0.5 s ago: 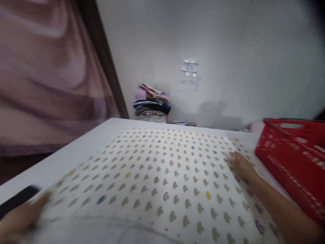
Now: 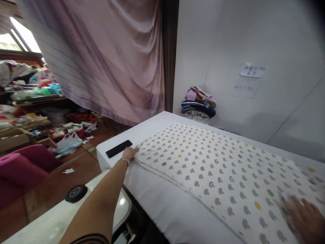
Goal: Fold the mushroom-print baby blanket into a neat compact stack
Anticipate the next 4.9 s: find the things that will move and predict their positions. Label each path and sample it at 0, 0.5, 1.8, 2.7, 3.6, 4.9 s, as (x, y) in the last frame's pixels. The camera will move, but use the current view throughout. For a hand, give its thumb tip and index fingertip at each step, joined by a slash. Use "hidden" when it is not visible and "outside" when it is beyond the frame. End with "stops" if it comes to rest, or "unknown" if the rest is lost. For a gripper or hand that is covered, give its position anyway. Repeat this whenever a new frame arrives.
white mushroom-print baby blanket: (218, 166) (208, 158) (207, 166) (207, 165) (204, 162) (200, 158)
left hand: (141, 145)/(137, 150) (138, 147)/(137, 151) (143, 167)/(145, 168) (144, 166)/(146, 167) (166, 175)/(169, 174) (169, 180)/(172, 176)

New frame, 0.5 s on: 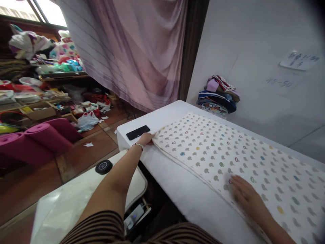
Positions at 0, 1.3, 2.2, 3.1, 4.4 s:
white mushroom-print baby blanket: (234, 155) (233, 162) (232, 161) (227, 157) (224, 153)
left hand: (156, 133)/(155, 137) (163, 153)/(164, 154) (164, 152)/(165, 153) (186, 164)/(187, 163) (188, 169)/(191, 165)

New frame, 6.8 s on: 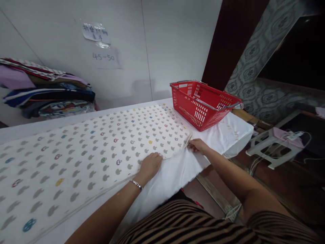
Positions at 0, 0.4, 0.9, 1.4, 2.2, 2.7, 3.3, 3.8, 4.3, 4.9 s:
white mushroom-print baby blanket: (99, 147) (98, 148) (97, 148) (101, 145) (106, 141) (104, 142) (101, 146) (99, 148) stops
left hand: (161, 160)/(162, 161) (165, 159)/(166, 159) (168, 158)/(167, 160) (188, 142)/(186, 140) (191, 139)/(192, 139) (191, 141)/(192, 141) (172, 147)/(175, 146) (164, 153)/(167, 153) (167, 157)/(167, 160) (169, 159)/(169, 162)
right hand: (188, 141)/(189, 144) (190, 142)/(190, 144) (191, 143)/(190, 145) (190, 141)/(191, 141) (192, 139)/(195, 139) (192, 136)/(192, 139) (194, 136)/(194, 138) (195, 134)/(194, 135) (194, 133)/(193, 134) (196, 135)/(195, 137)

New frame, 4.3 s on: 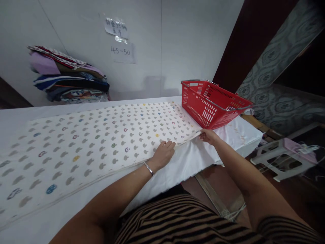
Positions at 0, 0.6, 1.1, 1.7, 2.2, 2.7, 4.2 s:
left hand: (172, 150)/(172, 153) (173, 152)/(173, 155) (172, 151)/(172, 153) (175, 147)/(175, 149) (174, 147)/(176, 148) (172, 145)/(175, 145) (173, 155)/(175, 152)
right hand: (200, 132)/(199, 133) (201, 133)/(201, 135) (200, 134)/(200, 136) (199, 124)/(199, 125) (201, 128)/(201, 129) (199, 124)/(200, 125) (179, 153)/(176, 154)

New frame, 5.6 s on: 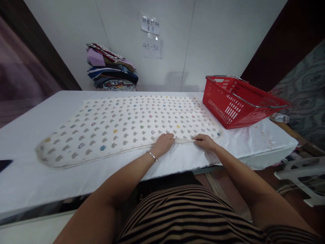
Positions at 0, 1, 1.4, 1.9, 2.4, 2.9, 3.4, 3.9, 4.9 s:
white mushroom-print baby blanket: (141, 121) (142, 121) (143, 124) (142, 124) (141, 125) (142, 126) (141, 126) stops
left hand: (171, 142)/(172, 144) (173, 145)/(172, 146) (160, 147)/(161, 147) (151, 150)/(153, 151) (150, 150)/(151, 150) (137, 151)/(141, 150) (133, 153)/(136, 153) (115, 156)/(120, 155) (115, 155)/(118, 158)
right hand: (195, 142)/(192, 141) (176, 145)/(172, 144) (175, 145)/(172, 145) (174, 146)/(171, 147) (159, 148)/(156, 148) (159, 149)/(156, 148) (148, 152)/(145, 152) (148, 152)/(144, 152) (142, 152)/(142, 154)

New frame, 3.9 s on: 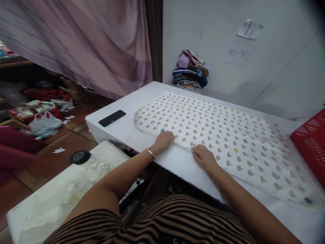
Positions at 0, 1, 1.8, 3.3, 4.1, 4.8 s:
left hand: (170, 140)/(173, 142) (171, 140)/(171, 143) (154, 135)/(157, 135) (156, 137)/(159, 139) (154, 137)/(156, 139) (140, 131)/(143, 131)
right hand: (195, 153)/(191, 151) (190, 150)/(188, 151) (188, 152)/(186, 151) (191, 153)/(187, 151) (180, 152)/(177, 151) (170, 145)/(170, 146)

